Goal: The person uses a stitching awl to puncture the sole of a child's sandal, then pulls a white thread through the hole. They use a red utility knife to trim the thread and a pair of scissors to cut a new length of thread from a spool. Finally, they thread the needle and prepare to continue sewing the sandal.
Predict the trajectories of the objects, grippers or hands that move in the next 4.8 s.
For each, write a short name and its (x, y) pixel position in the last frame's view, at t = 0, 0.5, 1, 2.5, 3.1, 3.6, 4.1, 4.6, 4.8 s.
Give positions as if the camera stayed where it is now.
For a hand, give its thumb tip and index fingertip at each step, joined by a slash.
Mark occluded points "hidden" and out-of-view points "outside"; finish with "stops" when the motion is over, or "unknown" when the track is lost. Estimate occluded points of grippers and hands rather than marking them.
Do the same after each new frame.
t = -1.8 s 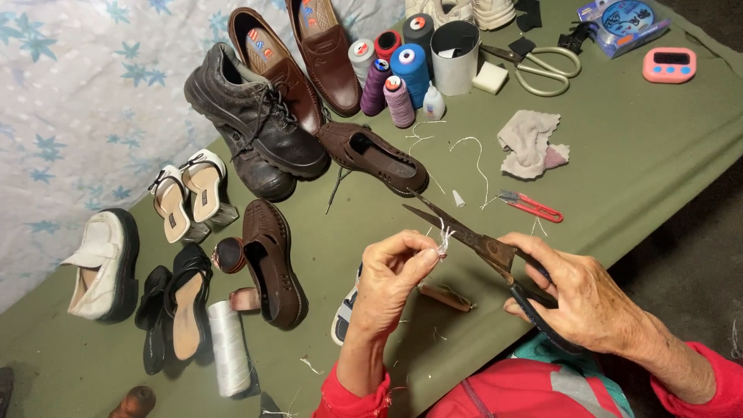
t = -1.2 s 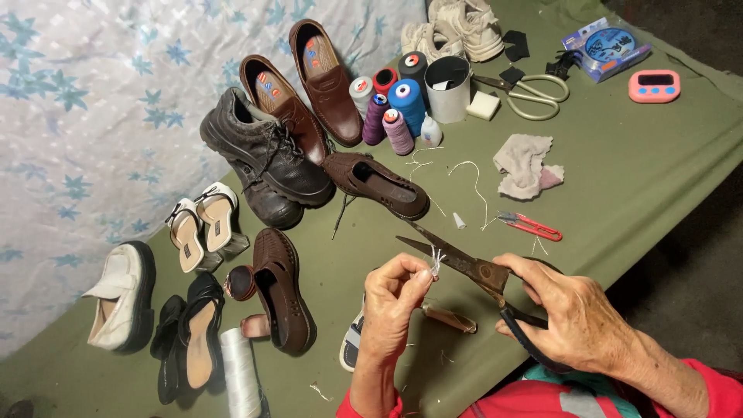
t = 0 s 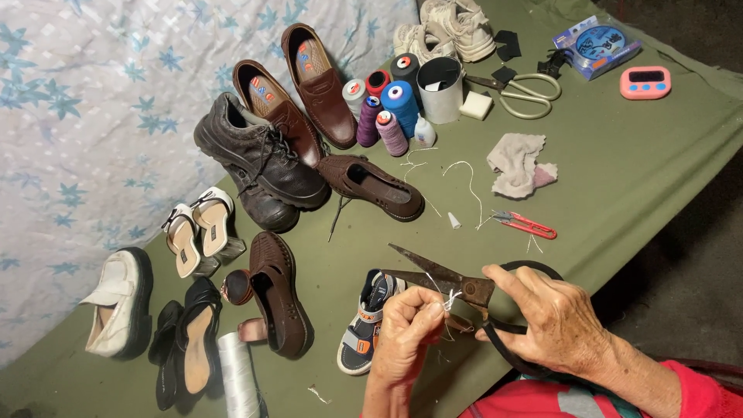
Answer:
large black-handled scissors: (474, 290) (469, 301) (471, 305) (459, 318) (456, 314) (456, 295) (456, 279) (458, 282) (456, 266)
small tuft of white thread scraps: (449, 300) (444, 313) (444, 321) (428, 331) (422, 324) (410, 295) (419, 241) (425, 236) (401, 216)
left hand: (441, 306)/(441, 317) (434, 318)/(434, 329) (436, 325)/(438, 337) (420, 338)/(422, 345) (417, 333)/(417, 344) (404, 301)/(406, 311) (413, 246)/(418, 253) (419, 242)/(423, 249) (404, 241)/(408, 225)
right hand: (475, 331)/(490, 272) (476, 337)/(485, 287) (472, 352)/(482, 285) (474, 368)/(468, 305) (467, 360)/(466, 307) (461, 333)/(459, 290) (459, 292)/(452, 288) (456, 298)/(454, 289) (453, 285)/(453, 270)

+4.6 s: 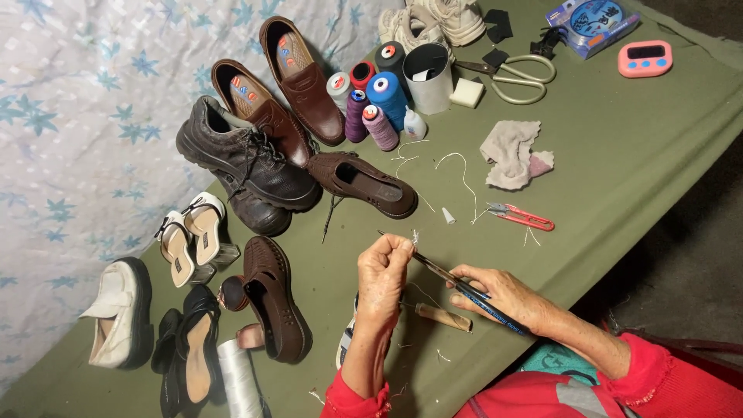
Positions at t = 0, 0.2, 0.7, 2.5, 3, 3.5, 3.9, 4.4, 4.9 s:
large black-handled scissors: (453, 280) (451, 263) (508, 269) hidden hidden hidden hidden hidden (434, 227)
large white thread spool: (230, 383) (230, 383) (230, 383) (230, 383) (210, 397) (232, 390) outside outside outside
small tuft of white thread scraps: (414, 238) (389, 218) (355, 247) hidden hidden hidden hidden hidden hidden
left hand: (409, 243)/(413, 250) (394, 242)/(398, 225) (280, 232)/(255, 206) unknown
right hand: (451, 297)/(450, 286) (447, 284)/(448, 266) (517, 289)/(508, 263) (491, 237)/(485, 222) (472, 252)/(461, 237) (411, 343)/(396, 327) outside outside outside

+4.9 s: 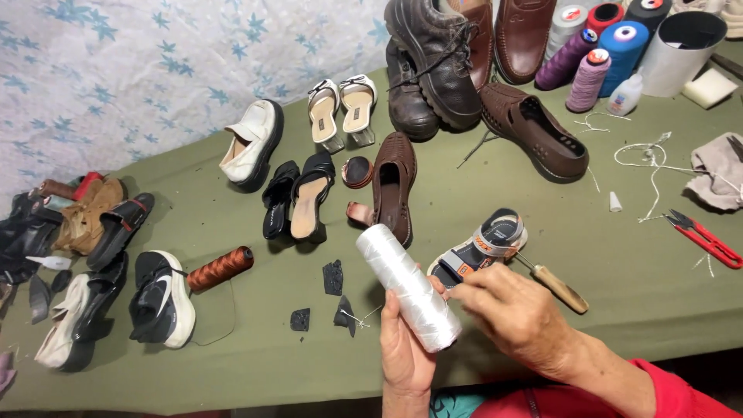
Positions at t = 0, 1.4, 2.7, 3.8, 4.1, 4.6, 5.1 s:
large white thread spool: (409, 288) (414, 294) (399, 309) (413, 332) (409, 336) (377, 331) (352, 300)
long strand of white thread: hidden hidden (483, 283) (535, 249) (556, 233) (576, 210) (571, 208)
left hand: (389, 292)/(419, 269) (407, 292)/(416, 278) (366, 304)/(410, 279) (387, 320)/(423, 296) (389, 325)/(420, 299) (371, 314)/(387, 290) (355, 282)/(356, 263)
right hand: (467, 302)/(453, 294) (465, 280)/(464, 287) (538, 255)/(542, 277) (631, 130)/(639, 160) (701, 81)/(718, 99) outside (732, 111)/(738, 119)

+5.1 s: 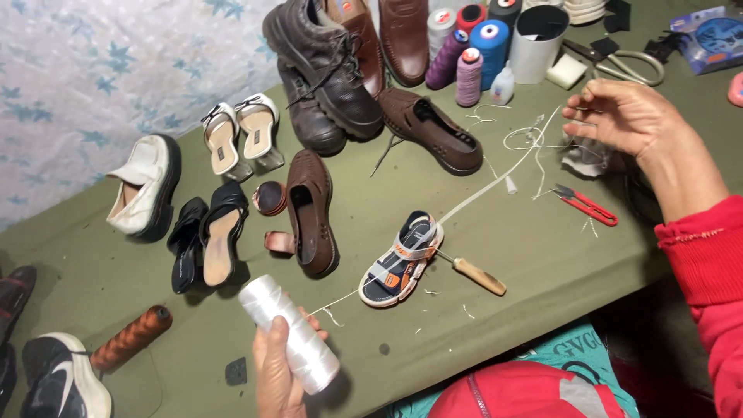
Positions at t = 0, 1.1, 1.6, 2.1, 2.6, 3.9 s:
large white thread spool: (289, 333) (286, 313) (280, 321) (277, 324) (279, 324) (287, 338)
red thread snips: (585, 204) (585, 204) (578, 195) (593, 220) (596, 243) (368, 339)
left hand: (281, 319)/(283, 295) (280, 296)/(282, 278) (273, 307)/(274, 282) (270, 310)/(272, 287) (273, 311)/(274, 284) (283, 322)/(283, 307)

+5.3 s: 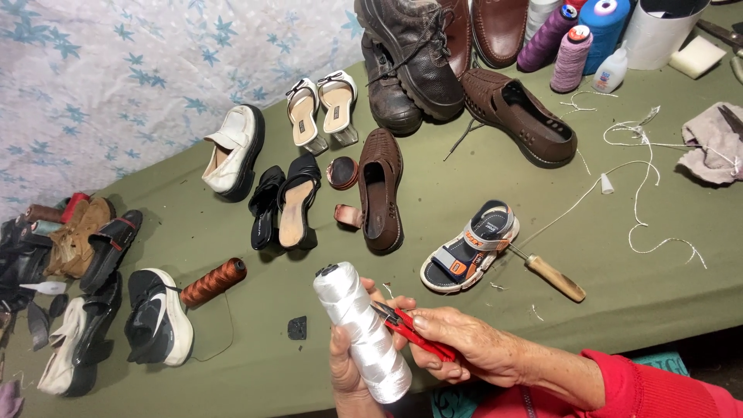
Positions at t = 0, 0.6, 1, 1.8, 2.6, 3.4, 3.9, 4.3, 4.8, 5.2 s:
large white thread spool: (362, 332) (360, 323) (365, 333) (366, 322) (366, 323) (371, 325) (369, 325) (380, 323) stops
red thread snips: (413, 331) (413, 339) (414, 345) (422, 335) (428, 321) (428, 337) (434, 322) (433, 321) (435, 320) (428, 317)
left hand: (341, 332)/(371, 284) (342, 321)/(363, 281) (341, 337)/(375, 291) (350, 318)/(367, 276) (354, 324)/(364, 279) (348, 325)/(376, 283) (358, 328)/(367, 281) (382, 328)/(376, 281) (391, 324)/(392, 294) (391, 325)/(396, 299)
right hand: (410, 319)/(398, 348) (410, 329)/(397, 349) (412, 334)/(390, 361) (417, 317)/(411, 352) (421, 303)/(419, 338) (419, 315)/(418, 357) (429, 303)/(417, 340) (429, 303)/(420, 342) (429, 305)/(425, 341) (429, 309)/(436, 342)

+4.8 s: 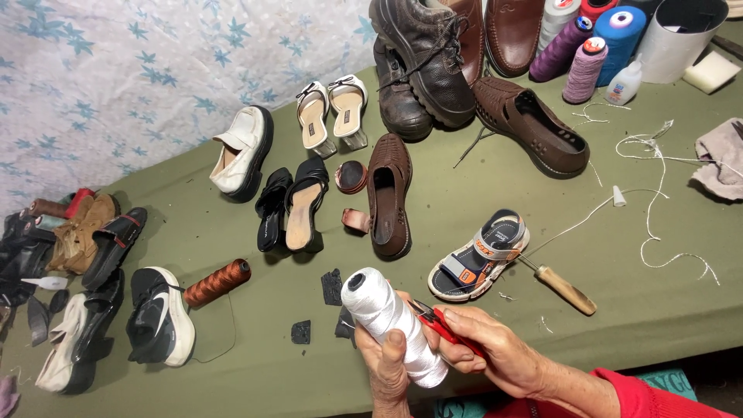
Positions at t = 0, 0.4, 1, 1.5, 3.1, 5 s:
large white thread spool: (394, 327) (394, 326) (394, 330) (371, 337) hidden (288, 284)
red thread snips: (447, 327) (440, 324) (452, 306) (458, 266) (612, 265) (694, 207)
long strand of white thread: (578, 222) (578, 222) (578, 222) (582, 226) (601, 222) (637, 226)
left hand: (403, 330)/(403, 299) (403, 331)/(406, 304) (383, 328)/(380, 283) (360, 329)/(360, 289) (528, 272)/(525, 230) (494, 333)/(509, 335)
right hand: (441, 312)/(436, 348) (441, 315)/(447, 349) (426, 322)/(421, 292) (437, 280)/(445, 286) (579, 268)/(601, 280) (644, 246)/(656, 221)

